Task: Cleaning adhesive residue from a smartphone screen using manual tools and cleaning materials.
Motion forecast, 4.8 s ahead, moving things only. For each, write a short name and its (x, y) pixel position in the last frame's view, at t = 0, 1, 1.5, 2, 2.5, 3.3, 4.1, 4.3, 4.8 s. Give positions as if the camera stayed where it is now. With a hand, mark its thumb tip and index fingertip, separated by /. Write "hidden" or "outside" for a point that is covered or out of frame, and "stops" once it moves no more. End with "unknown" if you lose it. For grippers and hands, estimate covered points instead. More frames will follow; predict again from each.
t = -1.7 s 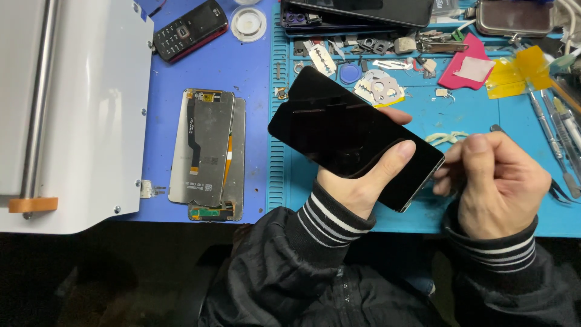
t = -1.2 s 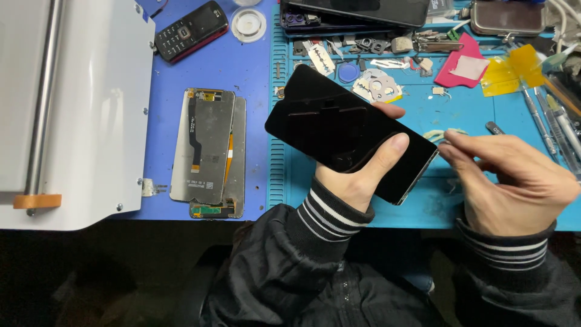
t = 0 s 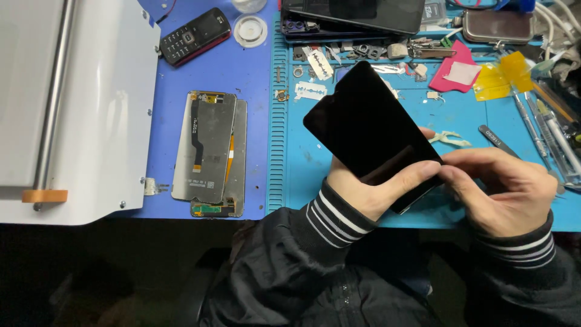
black smartphone screen panel: (374, 136) (427, 171) (393, 176) (382, 168) (397, 191) (404, 175) (400, 180) stops
pale wad of adhesive: (448, 139) (448, 139) (448, 139) (448, 139) (448, 139) (448, 139) (454, 134) (457, 133) (473, 136)
left hand: (433, 166)/(429, 139) (400, 225)/(405, 156) (392, 157)/(398, 124) (413, 213)/(402, 133) (402, 217)/(404, 164) (437, 190)/(457, 137) (389, 220)/(392, 110) (435, 206)/(425, 103) (470, 136)/(465, 132)
right hand: (443, 164)/(449, 159) (541, 170)/(494, 170) outside/(525, 162) (462, 132)/(462, 114) (501, 128)/(498, 124) (511, 126)/(503, 124) (478, 126)/(487, 119) (482, 124)/(492, 118) (479, 135)/(500, 125)

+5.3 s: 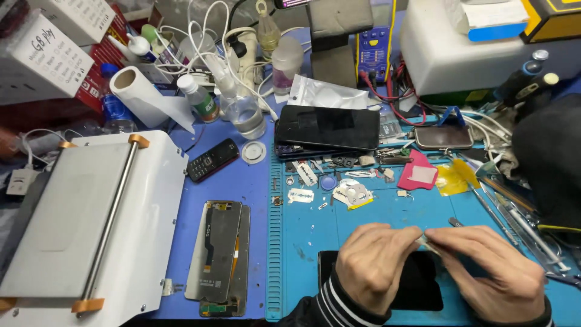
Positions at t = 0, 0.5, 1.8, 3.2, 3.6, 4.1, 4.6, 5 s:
pale wad of adhesive: (424, 240) (413, 239) hidden (425, 249) (426, 254) (427, 256) (432, 257) (417, 255)
left hand: (415, 240)/(419, 232) (395, 234)/(409, 232) (420, 249)/(424, 243) (410, 258)/(423, 251) (422, 258)/(425, 259) (416, 257)/(420, 252) (427, 261)/(425, 255) (424, 263)/(418, 237)
right hand: (433, 248)/(431, 236) (448, 244)/(419, 230) (433, 244)/(438, 232) (434, 252)/(437, 239) (433, 253)/(460, 231) (432, 255)/(434, 239) (440, 251)/(452, 239) (429, 261)/(437, 239)

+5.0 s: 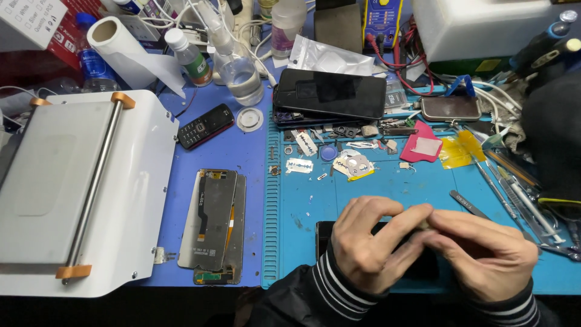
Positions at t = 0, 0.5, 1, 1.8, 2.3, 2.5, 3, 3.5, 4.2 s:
pale wad of adhesive: (425, 223) hidden hidden hidden (478, 243) (460, 244) (439, 240) (441, 247) (457, 246)
left hand: (430, 233)/(426, 207) (433, 242)/(426, 215) (421, 220)/(427, 202) (435, 230)/(445, 215) (431, 256)/(400, 216) (441, 276)/(405, 211) (434, 268)/(402, 214) (438, 271)/(403, 216) (439, 276)/(404, 222)
right hand: (430, 236)/(440, 215) (429, 237)/(437, 215) (444, 229)/(454, 205) (441, 227)/(452, 216) (472, 232)/(481, 221) (456, 240)/(470, 216) (438, 264)/(442, 242) (452, 264)/(450, 246) (457, 250)/(462, 234)

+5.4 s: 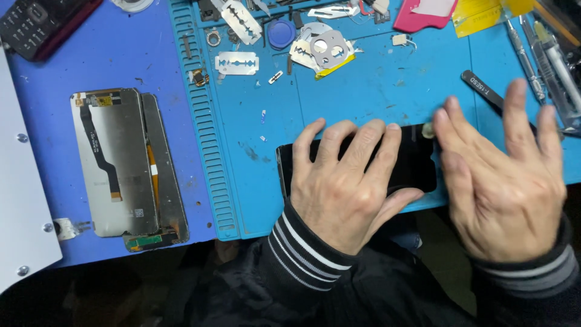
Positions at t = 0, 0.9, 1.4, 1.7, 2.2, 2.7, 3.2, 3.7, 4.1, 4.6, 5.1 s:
black smartphone screen panel: (357, 168) (356, 169) (354, 169) (354, 167) (355, 166) (355, 167) (369, 164) (361, 165) stops
pale wad of adhesive: (428, 131) (436, 144) (424, 131) (422, 127) (417, 121) (434, 122) (416, 141) (395, 133) (397, 134) (400, 135) (401, 139)
left hand: (420, 188)/(391, 129) (424, 190)/(391, 129) (417, 192)/(389, 129) (417, 188)/(384, 131) (419, 185)/(385, 130) (422, 189)/(385, 121) (407, 206)/(380, 103) (402, 200)/(368, 107) (397, 193)/(364, 108) (407, 197)/(366, 110) (403, 198)/(365, 111)
right hand: (451, 155)/(439, 110) (466, 168)/(448, 133) (437, 121)/(437, 101) (435, 140)/(387, 121) (458, 151)/(422, 113) (470, 144)/(463, 108) (430, 141)/(426, 133) (411, 164)/(400, 127) (384, 160)/(367, 126) (430, 157)/(409, 141) (423, 139)/(406, 134)

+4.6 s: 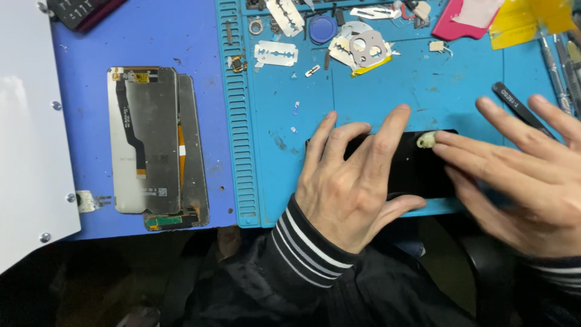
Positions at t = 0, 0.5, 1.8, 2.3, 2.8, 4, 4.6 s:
pale wad of adhesive: (426, 141) (428, 144) (422, 149) (409, 142) hidden hidden (487, 134)
left hand: (428, 203)/(402, 110) (423, 203)/(400, 111) (430, 212)/(397, 100) (426, 209)/(391, 100) (429, 185)/(393, 99) (426, 204)/(400, 105) (437, 206)/(401, 107)
right hand: (455, 165)/(437, 147) (452, 146)/(436, 138) (452, 174)/(427, 157) (433, 166)/(411, 142) (401, 169)/(386, 137) (419, 171)/(413, 155) (493, 145)/(498, 119)

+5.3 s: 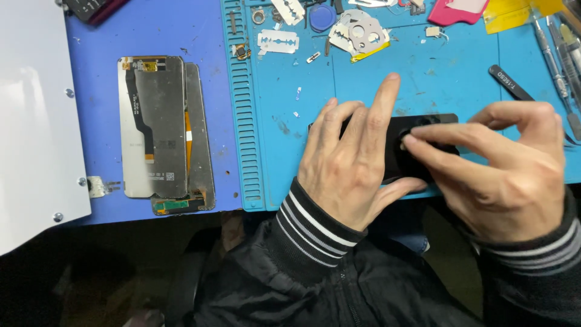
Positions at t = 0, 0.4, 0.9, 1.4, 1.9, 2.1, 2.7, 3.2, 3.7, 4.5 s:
pale wad of adhesive: (404, 143) (407, 140) (419, 161) (416, 147) (410, 140) (401, 153) hidden hidden hidden (429, 125)
left hand: (426, 188)/(390, 80) (425, 186)/(392, 82) (429, 192)/(395, 90) (425, 183)/(396, 105) (423, 190)/(397, 107) (416, 183)/(399, 103) (425, 189)/(396, 97) (423, 189)/(397, 99) (424, 191)/(394, 98) (424, 193)/(390, 95)
right hand: (412, 160)/(410, 140) (426, 134)/(414, 136) (409, 171)/(433, 155) (416, 152)/(425, 135) (418, 127)/(420, 129) (416, 166)/(403, 160) (445, 141)/(420, 137) (424, 144)/(421, 129) (415, 151)/(450, 139) (436, 120)/(480, 110)

